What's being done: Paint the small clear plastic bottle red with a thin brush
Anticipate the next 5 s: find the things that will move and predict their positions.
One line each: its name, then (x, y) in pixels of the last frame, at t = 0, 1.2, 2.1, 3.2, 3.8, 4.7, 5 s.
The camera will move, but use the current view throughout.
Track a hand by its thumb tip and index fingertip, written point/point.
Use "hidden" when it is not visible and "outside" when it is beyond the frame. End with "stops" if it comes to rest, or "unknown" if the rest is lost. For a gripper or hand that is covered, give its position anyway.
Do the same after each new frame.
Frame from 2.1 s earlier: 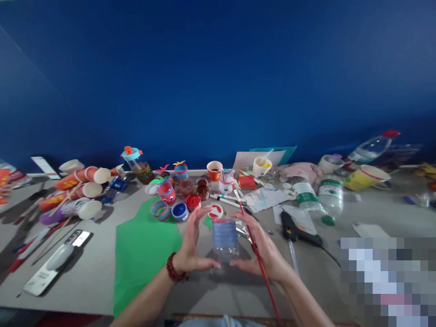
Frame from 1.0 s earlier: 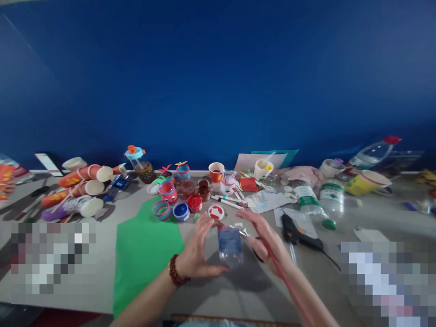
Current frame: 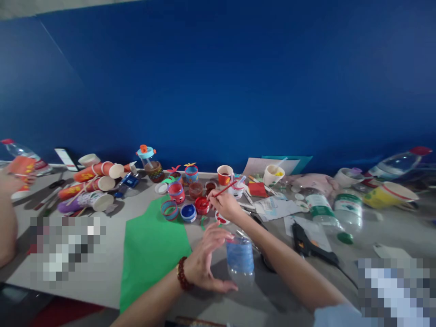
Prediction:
small clear plastic bottle with blue band: (240, 260) (237, 250) (235, 249) (236, 250) stops
thin red paintbrush: (226, 188) (300, 245) (299, 244) (303, 242) (318, 243) (306, 237) (299, 235)
left hand: (236, 294)/(224, 241) (234, 278)/(219, 231) (234, 277)/(219, 231) (232, 281)/(215, 230) (232, 285)/(215, 230) stops
right hand: (211, 198)/(208, 203) (286, 237)/(278, 241) (285, 237)/(278, 241) (293, 237)/(288, 239) (294, 237)/(288, 239) (292, 232)/(288, 235) (286, 230)/(283, 234)

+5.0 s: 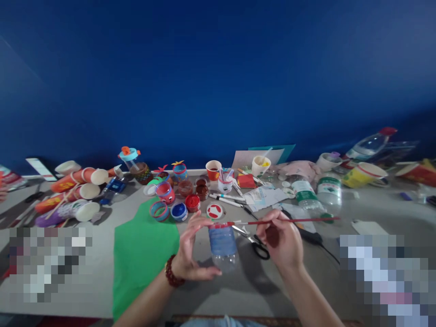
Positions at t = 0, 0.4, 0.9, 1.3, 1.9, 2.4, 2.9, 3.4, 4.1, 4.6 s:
small clear plastic bottle with blue band: (223, 247) (224, 247) (223, 236) (224, 235) (223, 236) (224, 237) (224, 237) (224, 238) (225, 240) (225, 242)
thin red paintbrush: (283, 222) (281, 221) (288, 233) (277, 247) (280, 242) (281, 244) (282, 244) (285, 237) (270, 228) (256, 248)
left hand: (221, 279)/(199, 227) (221, 280)/(199, 227) (225, 259)/(207, 223) (226, 255)/(213, 225) (225, 255)/(215, 223) (226, 256)/(217, 222) (227, 257)/(214, 222) (226, 258)/(215, 222) (222, 266)/(197, 216) (216, 271)/(194, 212)
right hand: (271, 219)/(268, 223) (272, 218)/(269, 223) (277, 229)/(271, 232) (256, 236)/(246, 244) (264, 233)/(253, 240) (266, 236)/(253, 242) (266, 234)/(254, 241) (274, 230)/(265, 234) (269, 229)/(257, 213) (236, 276)/(244, 213)

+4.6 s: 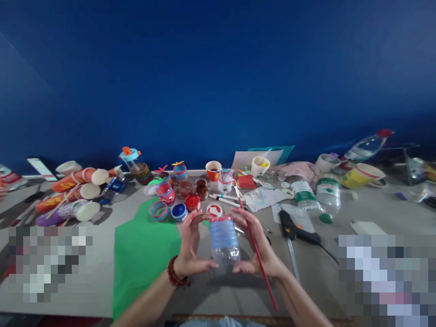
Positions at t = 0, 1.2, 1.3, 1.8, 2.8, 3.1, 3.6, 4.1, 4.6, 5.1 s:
thin red paintbrush: (255, 247) (280, 238) (280, 238) (277, 238) (281, 235) (283, 236) (281, 232) (285, 226) stops
left hand: (215, 270)/(194, 212) (226, 261)/(210, 220) (226, 260)/(212, 220) (227, 263)/(213, 221) (227, 262)/(211, 220) (226, 263)/(208, 221) (226, 263)/(206, 219) stops
right hand: (236, 274)/(243, 212) (275, 232)/(268, 231) (269, 231)/(266, 234) (260, 232)/(259, 236) (267, 228)/(265, 233) (263, 229)/(261, 232) (264, 226)/(264, 229) (262, 221)/(263, 225) (265, 219)/(265, 222) (266, 219)/(266, 222)

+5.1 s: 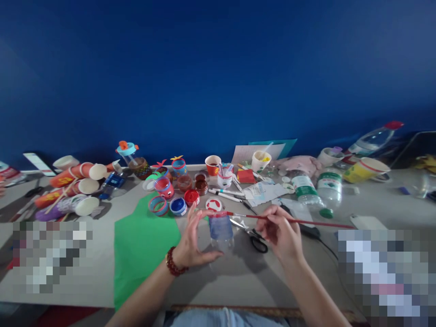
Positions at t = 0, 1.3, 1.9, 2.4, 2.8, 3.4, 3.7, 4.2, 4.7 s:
thin red paintbrush: (286, 221) (255, 243) (268, 249) (290, 224) (291, 224) (283, 230) stops
left hand: (223, 256)/(202, 213) (219, 265)/(196, 207) (224, 256)/(201, 214) (226, 254)/(205, 216) (226, 255)/(204, 216) (226, 256)/(205, 215) stops
right hand: (266, 214)/(266, 217) (230, 254)/(235, 211) (248, 241)/(246, 216) (272, 215)/(262, 221) (270, 217)/(262, 222) (264, 225)/(257, 226) (267, 224)/(261, 225) (266, 223)/(259, 224) (264, 224)/(257, 225)

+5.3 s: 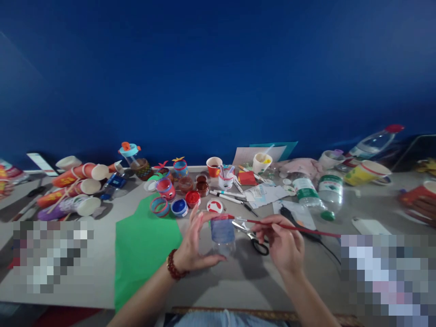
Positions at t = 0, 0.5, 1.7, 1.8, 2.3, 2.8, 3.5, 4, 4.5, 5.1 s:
thin red paintbrush: (286, 228) (287, 226) (283, 221) (279, 221) (276, 219) (275, 219) (282, 220) (291, 224) stops
right hand: (270, 223)/(264, 225) (273, 222)/(267, 223) (273, 213)/(263, 219) (270, 213)/(261, 219) (268, 213)/(259, 218) (268, 212)/(260, 218) (273, 211)/(265, 217) (277, 213)/(268, 218) stops

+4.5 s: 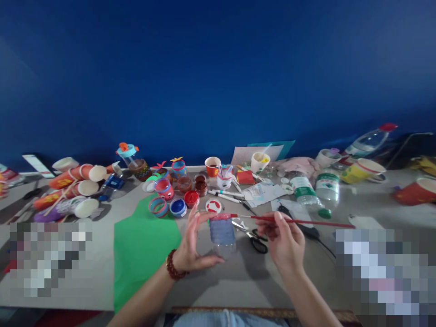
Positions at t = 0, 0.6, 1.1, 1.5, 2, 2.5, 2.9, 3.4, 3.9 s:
small clear plastic bottle with blue band: (223, 236) (221, 235) (220, 236) (201, 217) (207, 220) (213, 228) (224, 234) stops
thin red paintbrush: (287, 221) (288, 220) (288, 218) (281, 248) (254, 253) (249, 254) (246, 245) (266, 253) (281, 240)
left hand: (224, 264)/(197, 214) (224, 265)/(196, 214) (216, 266)/(189, 209) (183, 230)/(189, 197) (191, 238)/(191, 198) (198, 249)/(193, 200) (221, 259)/(202, 211) (223, 258)/(202, 214) (224, 257)/(209, 219)
right hand: (274, 212)/(266, 217) (275, 211)/(268, 216) (278, 209)/(269, 213) (262, 221)/(255, 209) (230, 255)/(243, 203) (223, 256)/(240, 202) (226, 248)/(231, 207) (243, 242)/(243, 215) (267, 233)/(264, 237)

